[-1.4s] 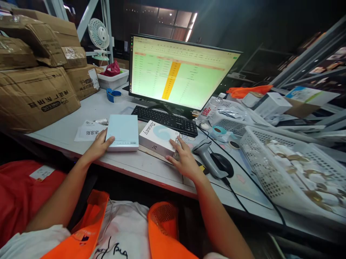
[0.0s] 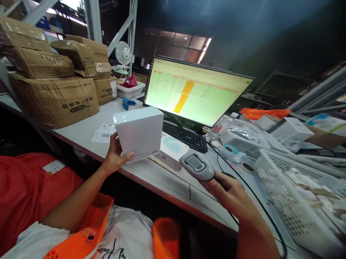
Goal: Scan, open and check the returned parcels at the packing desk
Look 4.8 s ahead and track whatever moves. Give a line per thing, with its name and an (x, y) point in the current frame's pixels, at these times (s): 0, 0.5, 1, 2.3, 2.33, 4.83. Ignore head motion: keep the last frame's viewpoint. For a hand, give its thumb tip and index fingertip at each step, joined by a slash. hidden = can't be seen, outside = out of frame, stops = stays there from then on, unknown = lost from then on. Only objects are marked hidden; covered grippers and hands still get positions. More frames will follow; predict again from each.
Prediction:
light blue flat box: (139, 134) outside hidden hidden hidden hidden
white product box with teal circle: (172, 150) (172, 150) (172, 150) (177, 174) (179, 178) hidden
grey barcode scanner: (201, 168) (209, 161) (214, 156) (208, 165) (207, 164) (211, 171)

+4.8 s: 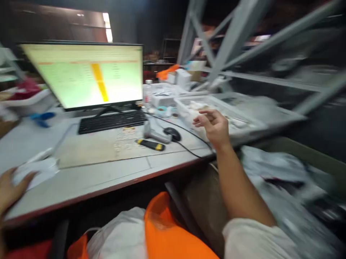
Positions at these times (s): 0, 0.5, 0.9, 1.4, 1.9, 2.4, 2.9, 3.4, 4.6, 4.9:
white printed sachets: hidden (52, 175) (70, 170) (61, 167) stops
right hand: (199, 116)/(198, 112) (164, 129)/(165, 124) (169, 128)/(168, 124) (171, 130)/(170, 126) stops

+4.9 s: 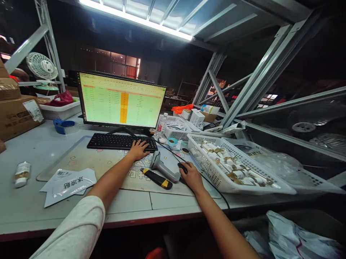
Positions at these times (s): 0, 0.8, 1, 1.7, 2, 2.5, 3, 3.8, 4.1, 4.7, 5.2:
left hand: (150, 152)/(149, 144) (143, 146)/(142, 141) (119, 140)/(117, 135) (103, 147)/(100, 140) (106, 150)/(103, 141) (107, 150)/(104, 141) stops

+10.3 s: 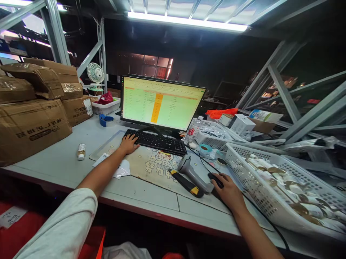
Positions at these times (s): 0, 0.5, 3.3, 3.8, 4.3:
white printed sachets: (119, 168) (119, 168) (119, 168) (113, 160) (118, 162)
black wired mouse: (216, 181) (216, 180) (212, 187) stops
left hand: (139, 145)/(137, 137) (139, 145)/(137, 137) (137, 241)/(139, 238) unknown
right hand: (213, 178)/(212, 173) (212, 178)/(211, 173) (135, 157)/(135, 149) (114, 169)/(121, 157) unknown

